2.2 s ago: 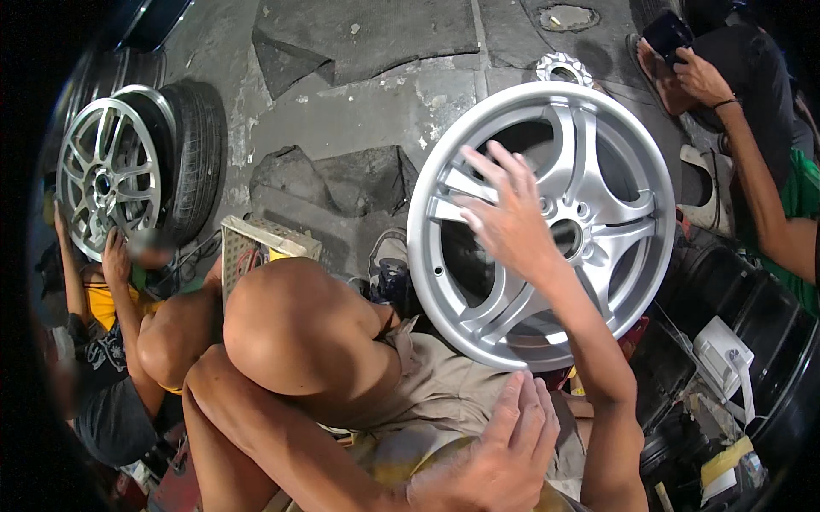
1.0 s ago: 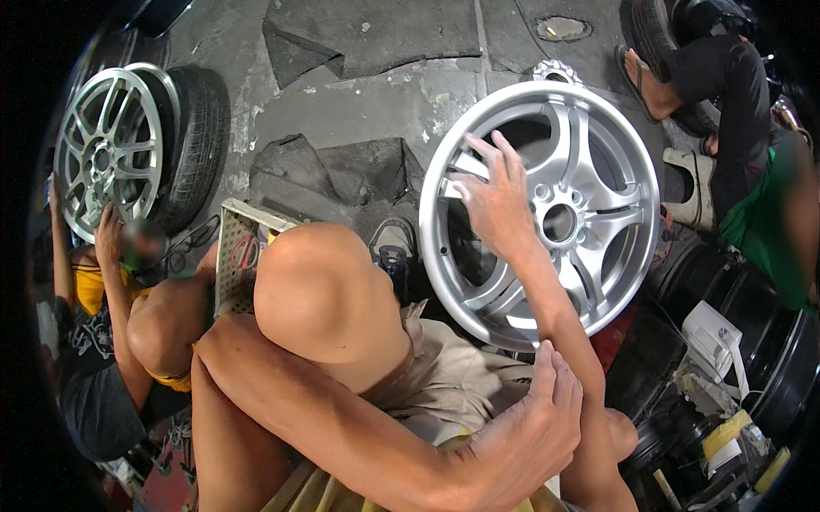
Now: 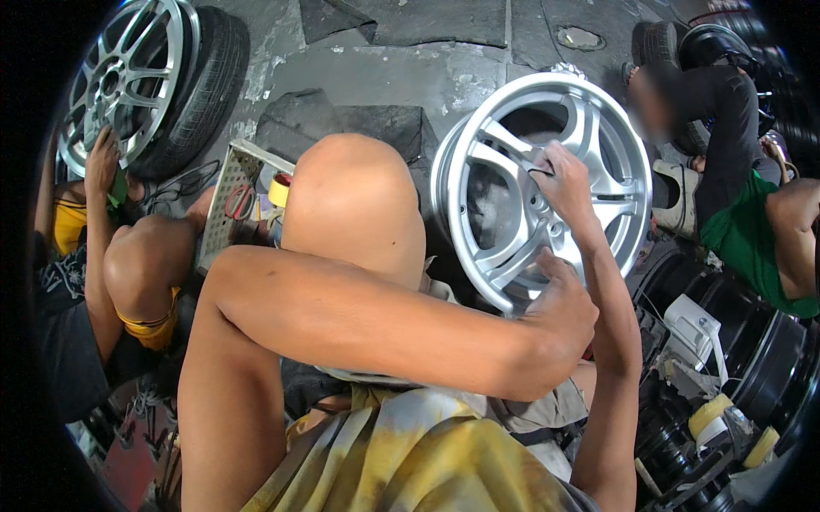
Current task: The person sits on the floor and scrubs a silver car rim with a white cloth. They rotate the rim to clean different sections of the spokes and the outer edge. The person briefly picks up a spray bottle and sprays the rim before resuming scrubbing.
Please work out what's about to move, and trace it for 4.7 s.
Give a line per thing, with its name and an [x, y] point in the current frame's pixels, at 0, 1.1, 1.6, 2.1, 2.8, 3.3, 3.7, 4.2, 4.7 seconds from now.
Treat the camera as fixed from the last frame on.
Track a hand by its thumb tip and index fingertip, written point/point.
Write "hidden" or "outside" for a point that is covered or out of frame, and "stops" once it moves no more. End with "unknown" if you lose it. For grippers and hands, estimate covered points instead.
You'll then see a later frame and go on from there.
left hand: [542, 344]/[548, 314] [545, 354]/[567, 323] [538, 340]/[552, 309] [532, 220]/[533, 212] [583, 132]/[578, 121] [549, 163]/[555, 148] [538, 139]/[538, 135] [522, 157]/[523, 156] [505, 177]/[515, 165]
right hand: [535, 170]/[539, 159] [496, 137]/[506, 123] [503, 140]/[517, 130] [586, 222]/[602, 231] [612, 305]/[615, 294] [593, 220]/[590, 213] [571, 166]/[573, 161] [574, 163]/[570, 166] [573, 159]/[576, 168]

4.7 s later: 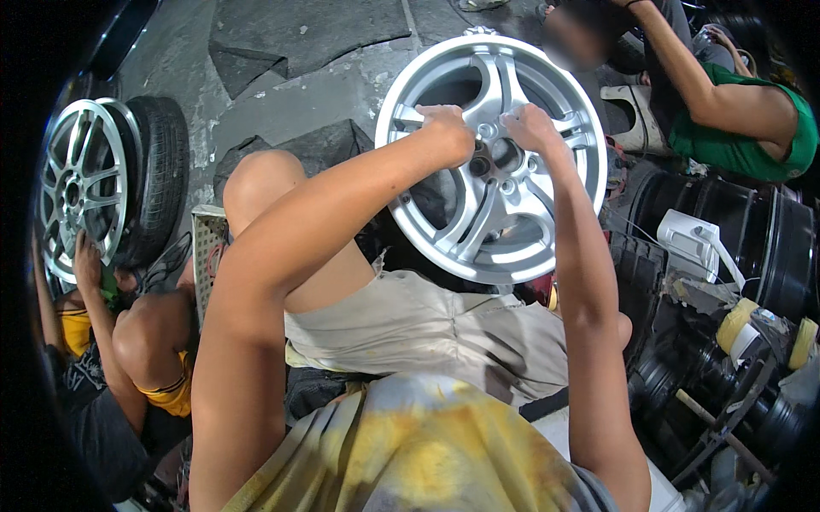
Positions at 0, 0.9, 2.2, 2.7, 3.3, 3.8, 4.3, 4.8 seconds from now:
left hand: [439, 156]/[448, 141] [478, 160]/[478, 158] [480, 225]/[478, 180] [474, 229]/[474, 180] unknown
right hand: [505, 115]/[513, 123] [618, 207]/[608, 214] [513, 196]/[506, 176] [513, 196]/[499, 176] [513, 195]/[499, 172] [513, 196]/[504, 177] [587, 236]/[591, 214] [621, 246]/[618, 245]

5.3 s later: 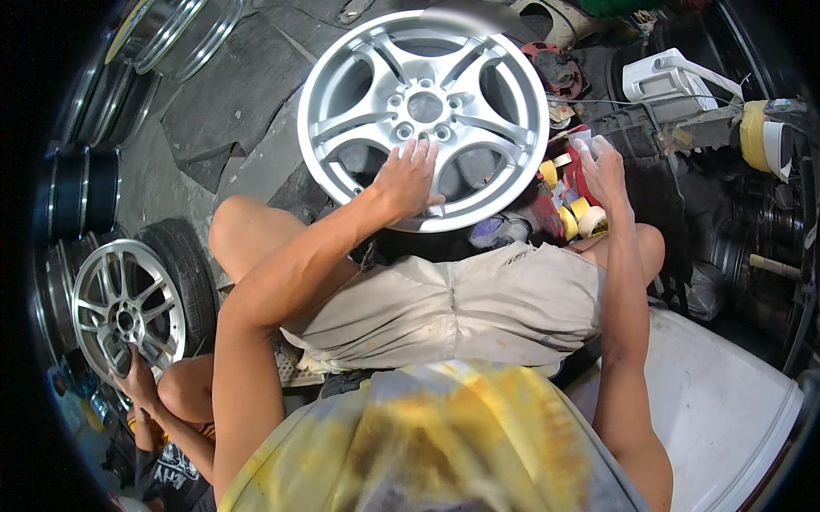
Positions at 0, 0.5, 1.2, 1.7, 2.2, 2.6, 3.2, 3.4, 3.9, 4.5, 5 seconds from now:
small gray-white scrubbing cloth: [583, 143] [573, 155] [544, 131] [556, 126] [373, 218] [374, 215] [375, 214] [361, 203] [370, 217] [377, 213] [369, 209]
left hand: [439, 199]/[430, 147] [341, 126]/[320, 129] [306, 134]/[329, 156] [275, 104]/[282, 121] [197, 101]/[211, 107] [201, 110]/[212, 119] [225, 95]/[230, 105] [230, 92]/[232, 99] [227, 100]/[227, 107] [271, 87]/[266, 94] [489, 6]/[476, 1]
right hand: [580, 141]/[585, 150] [573, 144]/[572, 150] [546, 115]/[538, 124] [539, 124]/[543, 121] [395, 223]/[365, 212] [393, 216]/[361, 209] [395, 213]/[363, 215] [385, 209]/[353, 209] [392, 218]/[362, 216] [394, 213]/[363, 209] [424, 219]/[404, 207]

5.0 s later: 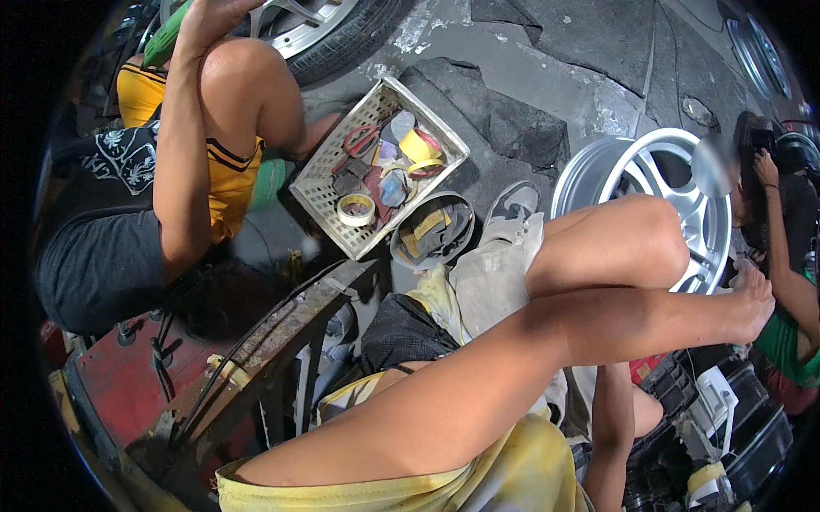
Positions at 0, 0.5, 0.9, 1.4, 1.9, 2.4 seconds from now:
small gray-white scrubbing cloth: [585, 239] [584, 228] [583, 220] [577, 208] [675, 348] [638, 424]
left hand: [755, 310]/[756, 295] [733, 272]/[729, 260] [723, 193]/[709, 167] [703, 172]/[683, 151] [712, 180]/[697, 156] [730, 242]/[722, 214]
right hand: [589, 290]/[595, 270] [580, 259]/[586, 240] [571, 244]/[574, 236] [561, 223]/[568, 212] [668, 353]/[674, 346] [639, 423]/[632, 423]

